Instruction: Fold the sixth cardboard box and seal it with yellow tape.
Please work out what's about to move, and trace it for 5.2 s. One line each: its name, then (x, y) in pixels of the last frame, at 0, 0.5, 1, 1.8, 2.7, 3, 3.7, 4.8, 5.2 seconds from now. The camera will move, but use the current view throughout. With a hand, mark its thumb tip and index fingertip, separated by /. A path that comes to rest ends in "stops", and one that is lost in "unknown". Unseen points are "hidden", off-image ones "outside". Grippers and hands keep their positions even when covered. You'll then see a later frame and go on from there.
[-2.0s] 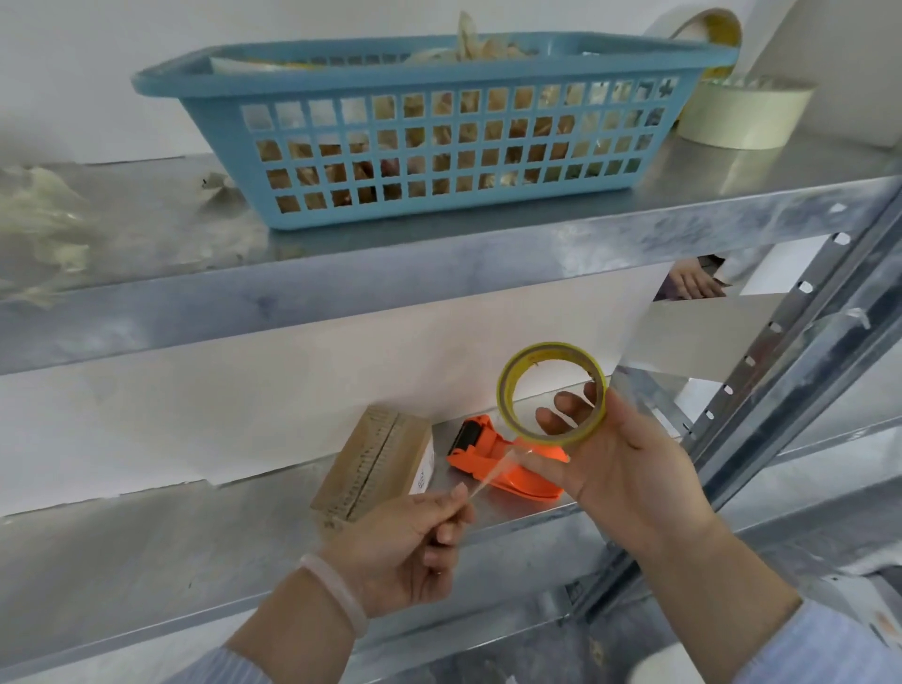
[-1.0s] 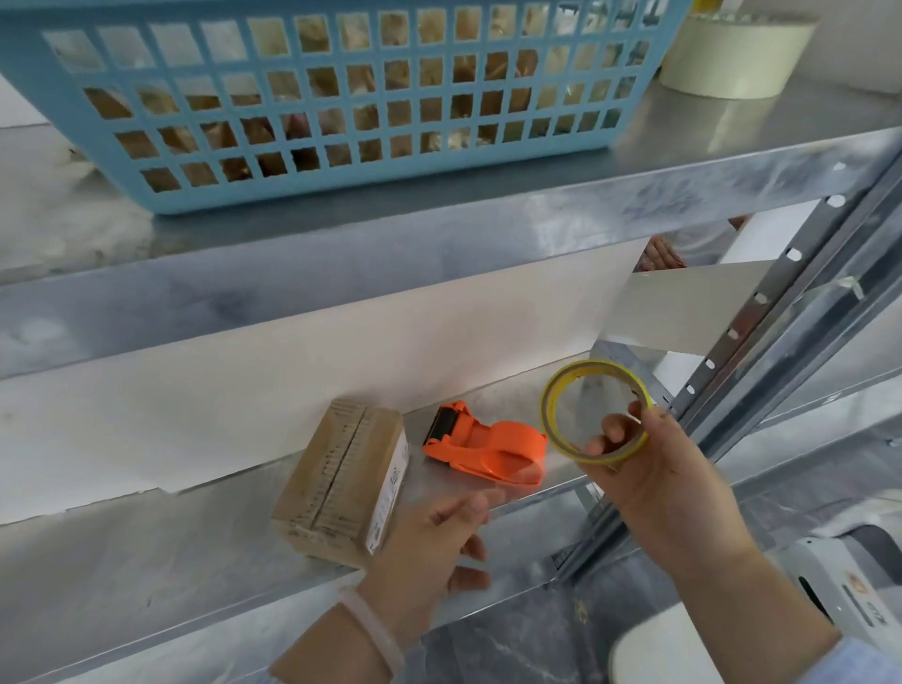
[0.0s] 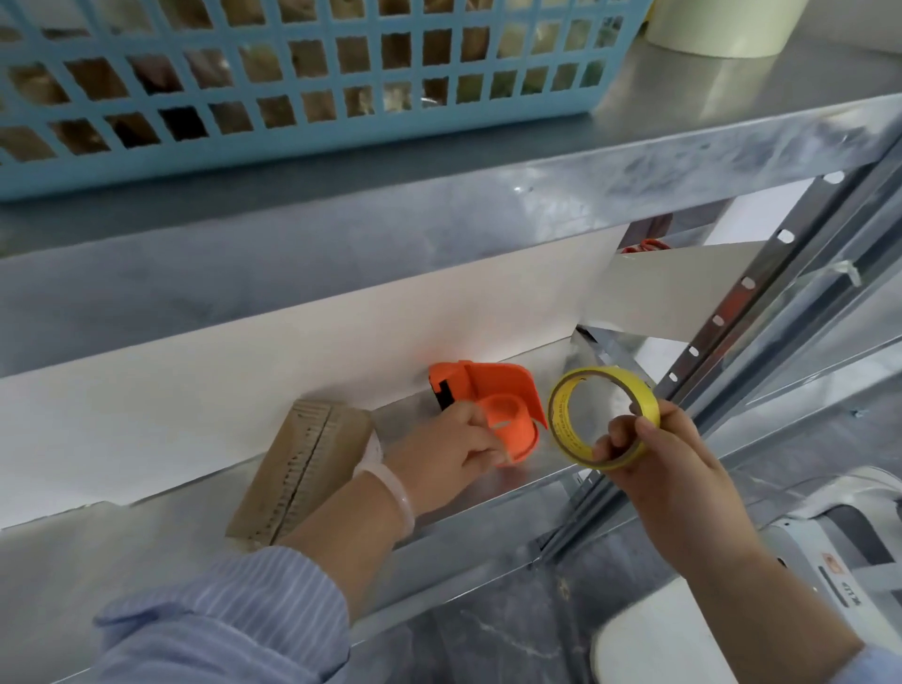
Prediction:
yellow tape roll: (603, 417) (554, 441) (525, 453) (455, 578) (453, 474) (455, 463) (468, 480) (500, 491) (510, 521)
orange tape dispenser: (493, 405) (473, 450) (473, 459) (473, 459) (479, 435) (479, 432) (493, 438) (503, 452) (521, 489)
left hand: (497, 455)/(502, 456) (448, 492)/(462, 503) (402, 457)/(422, 483) (423, 488)/(448, 506) (440, 417)/(428, 405) (457, 412)/(429, 388) (444, 458)/(421, 428) (432, 448)/(442, 450) (385, 429)/(388, 451)
right hand: (629, 425)/(624, 417) (587, 447)/(569, 439) (573, 429)/(561, 407) (504, 494)/(487, 448) (480, 502)/(496, 475) (501, 470)/(500, 466) (509, 475)/(511, 442) (539, 453)/(513, 455) (584, 488)/(515, 465)

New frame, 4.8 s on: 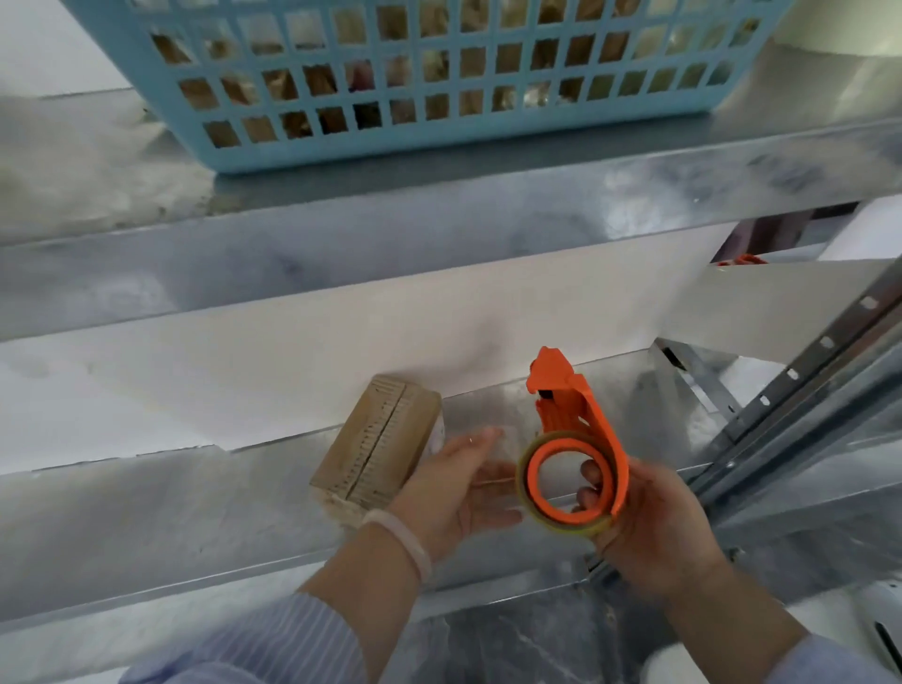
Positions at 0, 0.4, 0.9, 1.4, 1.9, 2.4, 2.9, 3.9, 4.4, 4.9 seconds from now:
yellow tape roll: (567, 484) (580, 506) (548, 436) (549, 447) (563, 467) (570, 473) (532, 460) (546, 464) (541, 427) (554, 404)
orange tape dispenser: (576, 441) (600, 469) (522, 506) (524, 506) (542, 540) (546, 549) (503, 533) (516, 519) (495, 476) (516, 455)
left hand: (502, 434)/(510, 439) (463, 406)/(464, 427) (469, 383)/(476, 388) (452, 436)/(473, 410) (472, 509)/(486, 497) (470, 516)/(494, 519) (436, 473)/(450, 477) (389, 516)/(402, 502) (336, 577)/(386, 509) (390, 648)/(414, 571)
right hand: (611, 451)/(583, 451) (663, 481)/(588, 456) (554, 553)/(529, 461) (546, 539)/(534, 492) (568, 548)/(531, 553) (568, 555)/(544, 556) (535, 554)/(513, 481) (540, 541)/(507, 498) (511, 505)/(470, 447) (564, 464)/(494, 440)

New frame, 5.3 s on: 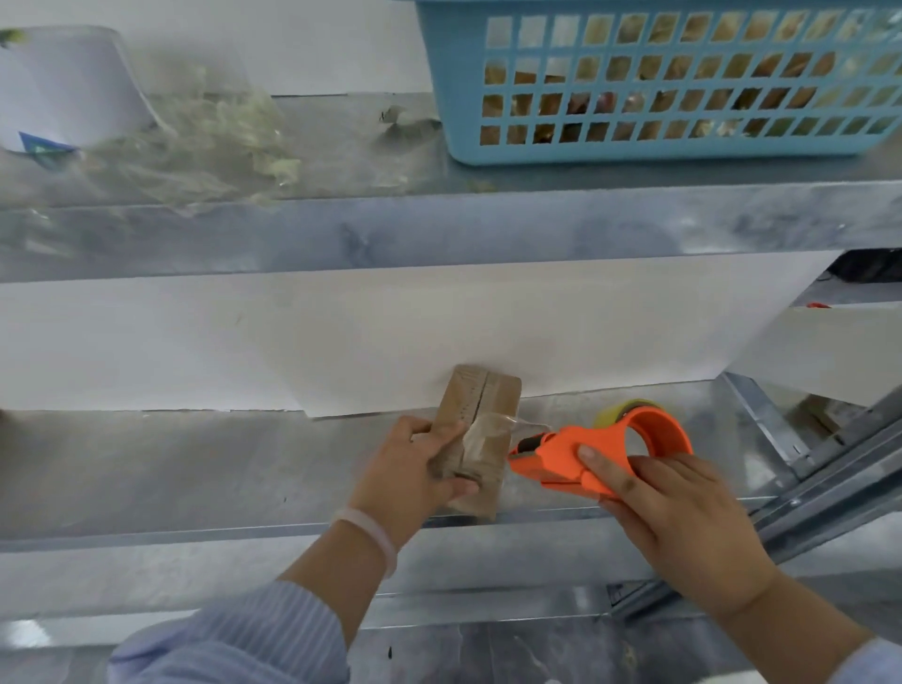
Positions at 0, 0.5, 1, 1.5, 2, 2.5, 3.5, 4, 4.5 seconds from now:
yellow tape roll: (631, 423) (673, 410) (664, 410) (655, 417) (652, 413) hidden hidden hidden hidden
orange tape dispenser: (595, 453) (627, 438) (620, 440) (619, 449) (616, 448) (595, 490) (655, 480) (625, 474) (618, 471)
small cardboard box: (474, 440) (500, 443) (503, 439) (495, 430) stops
left hand: (475, 484)/(464, 429) (513, 481)/(493, 422) (530, 457)/(501, 368) (483, 473)/(496, 458) (524, 477)/(459, 357) (462, 408)/(474, 388) (414, 454)/(431, 456) (447, 461)/(449, 452) (447, 457)/(445, 463)
right hand: (605, 490)/(583, 434) (631, 475)/(621, 408) (628, 484)/(615, 414) (627, 488)/(607, 419) (627, 488)/(599, 427) (623, 526)/(586, 438) (662, 483)/(617, 421) (626, 477)/(599, 423) (621, 475)/(603, 421)

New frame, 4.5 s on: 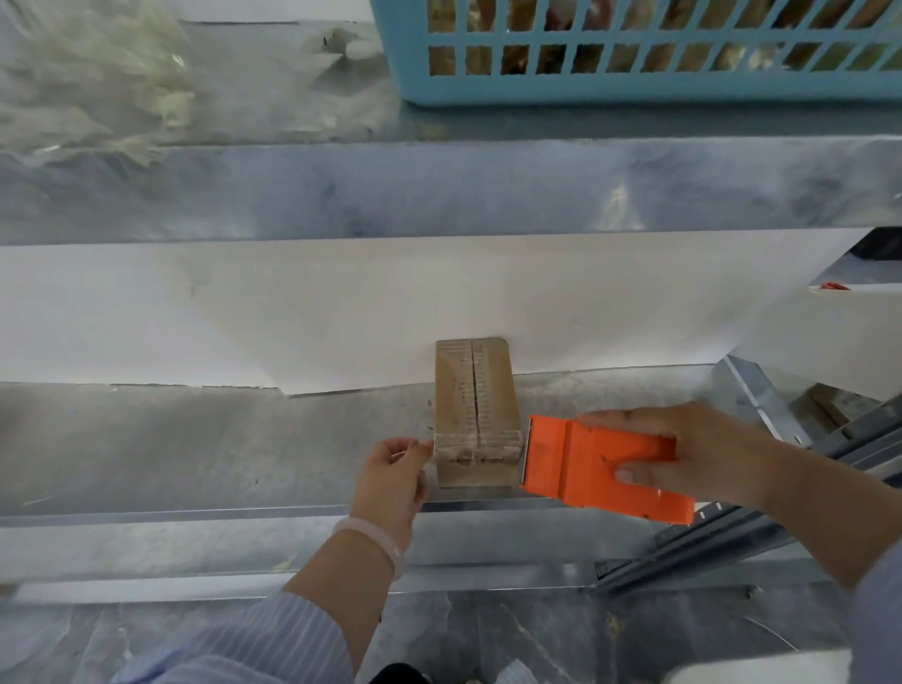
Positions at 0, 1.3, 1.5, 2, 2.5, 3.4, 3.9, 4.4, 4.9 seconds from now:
orange tape dispenser: (605, 468) (603, 468) (603, 468) (603, 470) (606, 472) (699, 482) (579, 432) (567, 438) (608, 395)
left hand: (427, 442)/(424, 449) (410, 420)/(415, 426) (409, 420)/(420, 432) (414, 426)/(431, 437) (508, 431)/(509, 400) (506, 429)/(511, 397) (512, 424)/(505, 400) (515, 424)/(508, 398) (509, 435)/(510, 401)
right hand: (608, 471)/(591, 415) (608, 474)/(586, 411) (605, 473)/(582, 411) (606, 475)/(585, 415) (612, 478)/(591, 416) (682, 477)/(639, 418) (551, 434)/(534, 392) (536, 433)/(524, 404) (584, 429)/(574, 367)

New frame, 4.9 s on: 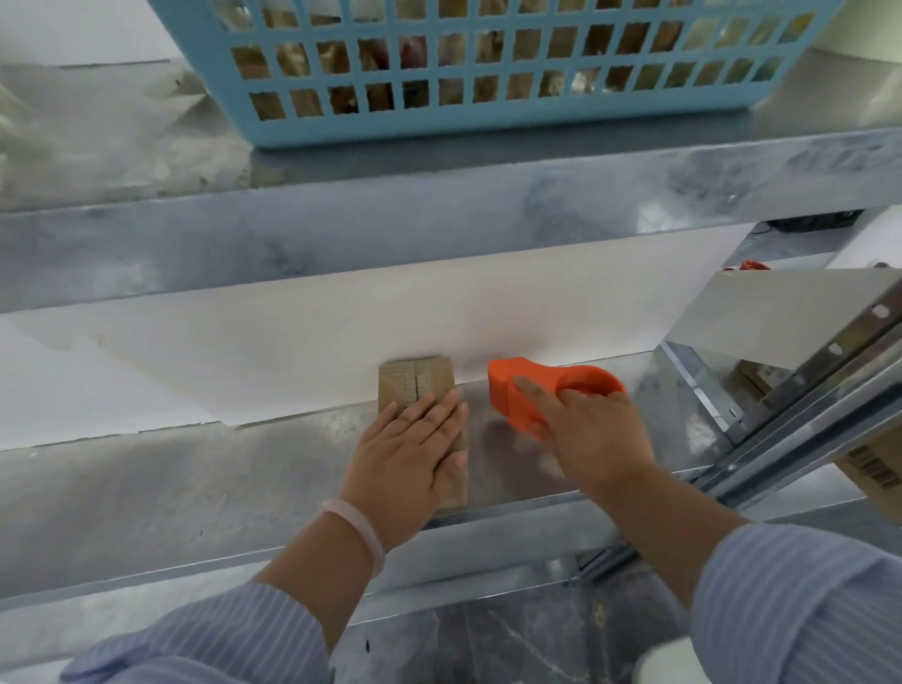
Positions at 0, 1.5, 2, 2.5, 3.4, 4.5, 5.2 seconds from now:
orange tape dispenser: (550, 395) (571, 440) stops
small cardboard box: (421, 432) (412, 428) (407, 434) (406, 428) (418, 446) (401, 461) (397, 445)
left hand: (454, 449)/(454, 414) (416, 434)/(372, 384) (423, 443)/(367, 390) (410, 446)/(396, 402) (413, 507)/(422, 483) (371, 494)/(340, 451) (376, 481)/(367, 435)
right hand: (530, 432)/(514, 372) (438, 437)/(432, 414) (438, 435)/(421, 436) (430, 440)/(442, 393) (478, 442)/(448, 445) (430, 454)/(436, 407) (445, 459)/(442, 420)

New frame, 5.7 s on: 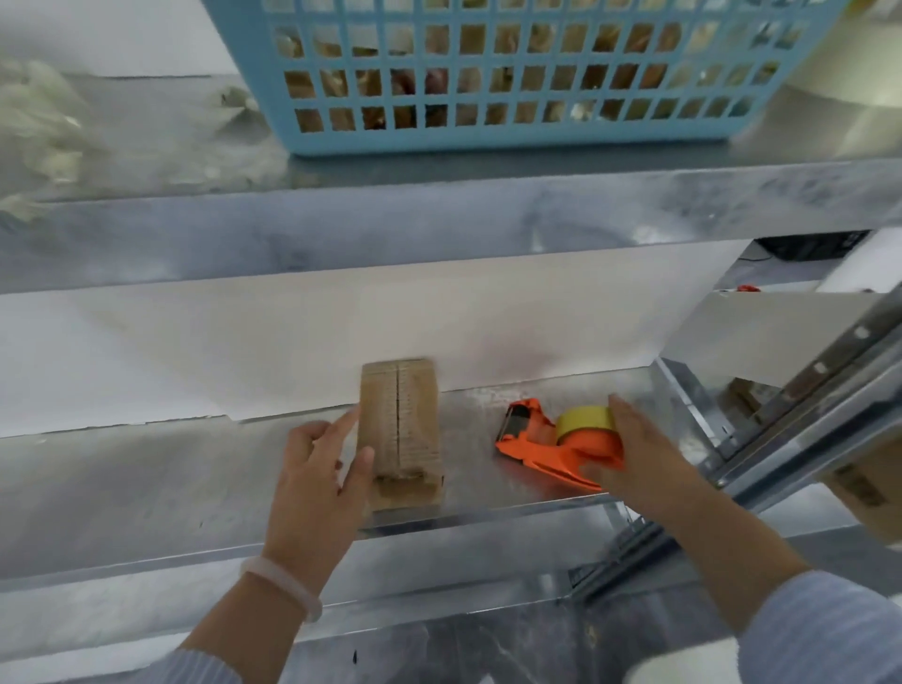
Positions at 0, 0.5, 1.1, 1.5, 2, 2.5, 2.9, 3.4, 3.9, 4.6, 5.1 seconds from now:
yellow tape roll: (589, 429) (583, 471) (529, 486) (536, 455) (541, 471) (526, 482) hidden hidden hidden hidden hidden
orange tape dispenser: (555, 446) (556, 459) (557, 460) (564, 408) (534, 418) (499, 435) (488, 456) (529, 473) (543, 476) (513, 468) (562, 469)
left hand: (367, 446)/(355, 407) (537, 476)/(546, 462) (531, 451)/(545, 433) (507, 413)/(514, 400) (486, 396)/(512, 398) (435, 357)/(471, 392) (412, 409)/(435, 412) (350, 426)/(367, 436) (339, 458)/(350, 456) (429, 419)/(435, 383) (431, 428)/(441, 392)
right hand: (575, 461)/(610, 395) (569, 503)/(590, 455) (628, 486)/(626, 456) (601, 415)/(543, 416) (577, 422)/(552, 385) (550, 451)/(528, 416) (527, 485)/(495, 417) (548, 502)/(525, 446) (552, 486)/(529, 455) (519, 483)/(501, 450) (565, 483)/(547, 454)

